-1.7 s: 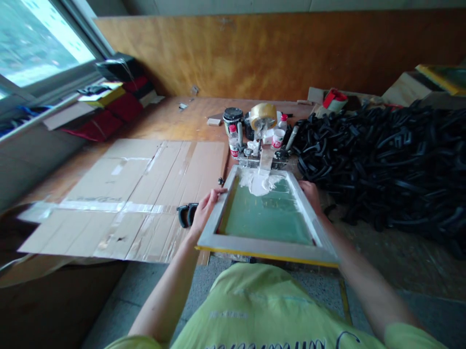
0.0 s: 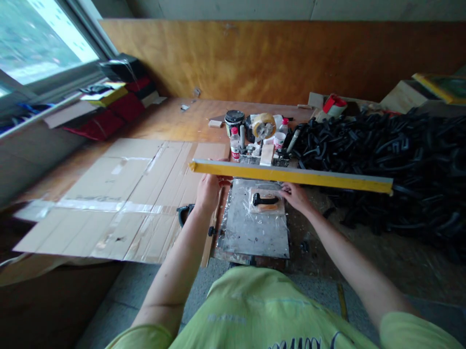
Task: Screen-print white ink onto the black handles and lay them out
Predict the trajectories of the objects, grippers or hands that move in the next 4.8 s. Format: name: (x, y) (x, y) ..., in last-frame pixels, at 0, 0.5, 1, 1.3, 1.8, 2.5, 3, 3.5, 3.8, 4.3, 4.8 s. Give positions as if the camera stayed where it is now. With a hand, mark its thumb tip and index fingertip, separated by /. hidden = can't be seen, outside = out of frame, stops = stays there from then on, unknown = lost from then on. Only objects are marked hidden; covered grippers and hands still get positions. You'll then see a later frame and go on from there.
screen printing frame: (277, 174) (280, 174) (280, 174) (280, 174) (267, 213) (260, 217) (261, 218) (278, 176) stops
small ink squeegee: (267, 154) (267, 154) (267, 154) (267, 154) (267, 154) (262, 204) (261, 183) (265, 156) stops
black plastic handle: (265, 201) (213, 222) (173, 218) stops
black plastic handle: hidden hidden (314, 201) (262, 200) hidden hidden hidden (265, 200) (261, 199) (162, 234) (173, 221)
left hand: (215, 163)/(224, 162) (221, 213)/(222, 219) (179, 215)/(176, 224) (208, 176)/(212, 179) (217, 194)/(227, 194) (230, 215)/(228, 207) (229, 212)/(227, 204) (217, 166)/(226, 164) (249, 203)/(253, 206) (167, 230)/(174, 238) (185, 206)/(185, 213)
right hand: (283, 190)/(283, 186) (285, 208)/(281, 206) (308, 201)/(311, 193) (267, 203)/(263, 200) unknown

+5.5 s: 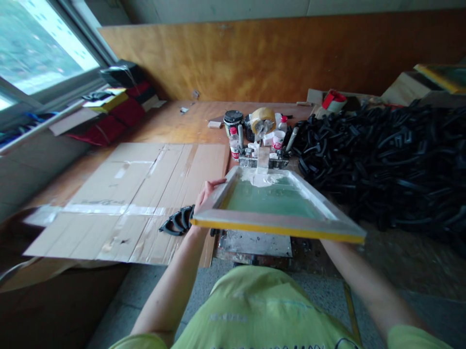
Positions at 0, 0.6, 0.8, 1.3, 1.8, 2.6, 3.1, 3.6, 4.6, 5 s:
screen printing frame: (268, 201) (262, 216) (261, 217) (262, 218) (279, 169) (279, 169) (279, 169) (279, 169) (279, 181) (268, 218)
small ink squeegee: (264, 158) (260, 193) (262, 198) (261, 166) (250, 157) stops
black plastic handle: hidden hidden hidden hidden (266, 198) (241, 208) (217, 208) (159, 237) stops
black plastic handle: hidden hidden hidden hidden hidden hidden hidden (295, 195) (259, 199) hidden
left hand: (210, 184)/(224, 184) (232, 213)/(230, 206) (232, 213)/(230, 206) (222, 202)/(226, 198) (222, 177)/(230, 177) (242, 212)/(245, 214) (215, 210)/(217, 211) (160, 234)/(162, 237) (210, 169)/(225, 168) (221, 207)/(229, 205)

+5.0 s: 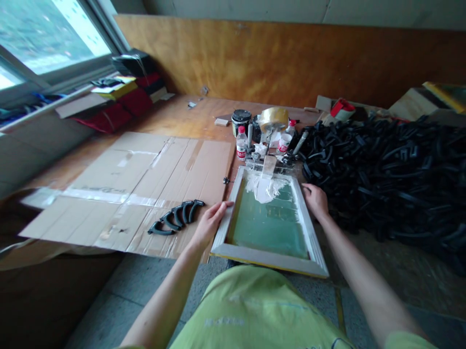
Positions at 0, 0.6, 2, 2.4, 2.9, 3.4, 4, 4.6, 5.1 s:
screen printing frame: (269, 219) (263, 216) (281, 167) stops
small ink squeegee: (269, 167) (265, 203) (273, 153) stops
black plastic handle: (176, 217) (176, 217) (176, 217) (176, 217) (176, 217) (176, 217) (177, 210) (179, 206) (180, 206)
black plastic handle: (167, 223) (167, 223) (167, 223) (167, 223) (167, 223) (167, 223) (167, 223) (171, 206) (168, 202)
black plastic handle: (158, 230) (158, 230) (158, 230) (158, 230) (158, 230) (158, 230) (161, 219) (158, 208) (156, 202)
black plastic handle: hidden hidden (251, 207) (221, 222) (157, 241) (155, 243) (158, 225) (153, 214) (150, 209)
left hand: (227, 203)/(233, 202) (232, 216)/(230, 208) (250, 212)/(252, 215) (222, 226)/(225, 225) (158, 238)/(163, 243) (152, 239)/(158, 248) (156, 221)/(160, 231) (174, 216)/(175, 211) (171, 210)/(173, 209)
right hand: (299, 183)/(297, 177) (270, 202)/(268, 204) (260, 217)/(257, 213) (232, 244)/(223, 235) (189, 226)/(184, 222) (184, 220)/(183, 214) stops

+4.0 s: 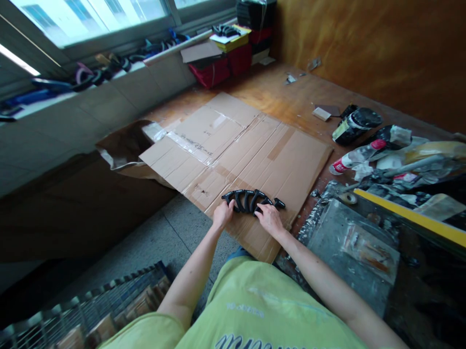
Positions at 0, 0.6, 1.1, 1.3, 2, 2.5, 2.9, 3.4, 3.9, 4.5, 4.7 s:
black plastic handle: (262, 200) (264, 200) (265, 201) (265, 200) (262, 199) (278, 147) (285, 129) stops
black plastic handle: (254, 200) (257, 196) (257, 196) (258, 194) (257, 192) (272, 143) (280, 125) stops
black plastic handle: (246, 201) (250, 192) (249, 187) (251, 188) (250, 186) (266, 138) (275, 122) stops
black plastic handle: (238, 201) (241, 191) (241, 183) (244, 183) (243, 182) (260, 134) (269, 120) stops
black plastic handle: (229, 201) (232, 191) (231, 185) (235, 183) (234, 182) (253, 134) (262, 120) stops
black plastic handle: hidden hidden hidden hidden hidden hidden hidden hidden hidden (450, 323) (398, 271)
left hand: (233, 200)/(230, 208) (252, 205)/(251, 199) (251, 198)/(250, 196) (255, 199)/(251, 195) (257, 205)/(251, 195) (273, 151)/(267, 145) (282, 134)/(277, 125) (275, 159)/(271, 148) (268, 174)/(258, 164) (326, 234)/(315, 221) (337, 243)/(329, 231)
right hand: (257, 212)/(258, 205) (258, 213)/(258, 203) (258, 212)/(258, 203) (257, 211)/(257, 201) (296, 193)/(294, 185) (294, 199)/(291, 187) (293, 200)/(291, 186) (292, 196)/(290, 186) (368, 263)/(360, 250) (462, 332)/outside (429, 296)/(419, 286)

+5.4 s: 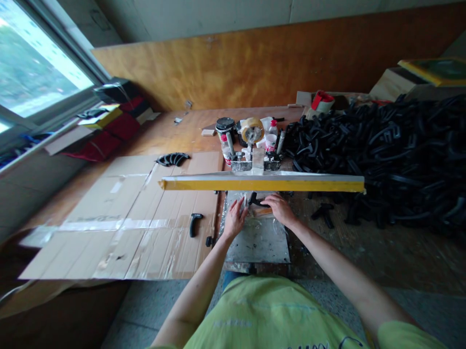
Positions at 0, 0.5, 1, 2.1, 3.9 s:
left hand: (246, 209)/(245, 199) (249, 207)/(249, 199) (249, 203)/(248, 199) (252, 222)/(249, 199) (253, 189)/(253, 185)
right hand: (265, 205)/(258, 206) (262, 207)/(256, 206) (266, 203)/(260, 200) (268, 199)/(266, 195) (275, 190)/(272, 187)

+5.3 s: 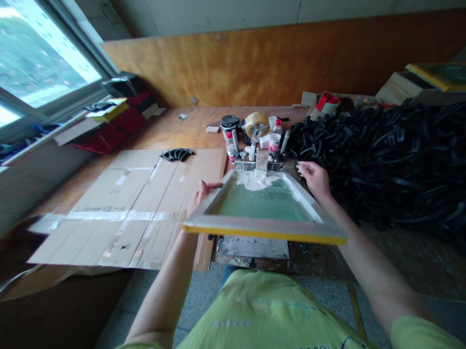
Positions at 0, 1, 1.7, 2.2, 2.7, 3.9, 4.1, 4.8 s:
screen printing frame: (261, 204) (255, 217) (255, 220) (267, 176) stops
small ink squeegee: (261, 163) (258, 207) (260, 173) (261, 155) stops
black plastic handle: hidden hidden hidden (260, 201) (246, 207) (193, 217) (187, 218) (188, 218)
black plastic handle: (323, 212) (323, 212) (323, 212) (323, 212) hidden (325, 209) (329, 203) (257, 201)
left hand: (207, 183)/(221, 187) (229, 215)/(227, 207) (222, 206)/(224, 200) (225, 185)/(231, 186) (246, 213)/(245, 220) unknown
right hand: (299, 168)/(296, 163) (261, 208)/(258, 210) (261, 170)/(260, 155) (267, 205)/(265, 201) (303, 204)/(305, 206) (324, 213)/(323, 206) (322, 206)/(325, 202) (262, 205)/(257, 202)

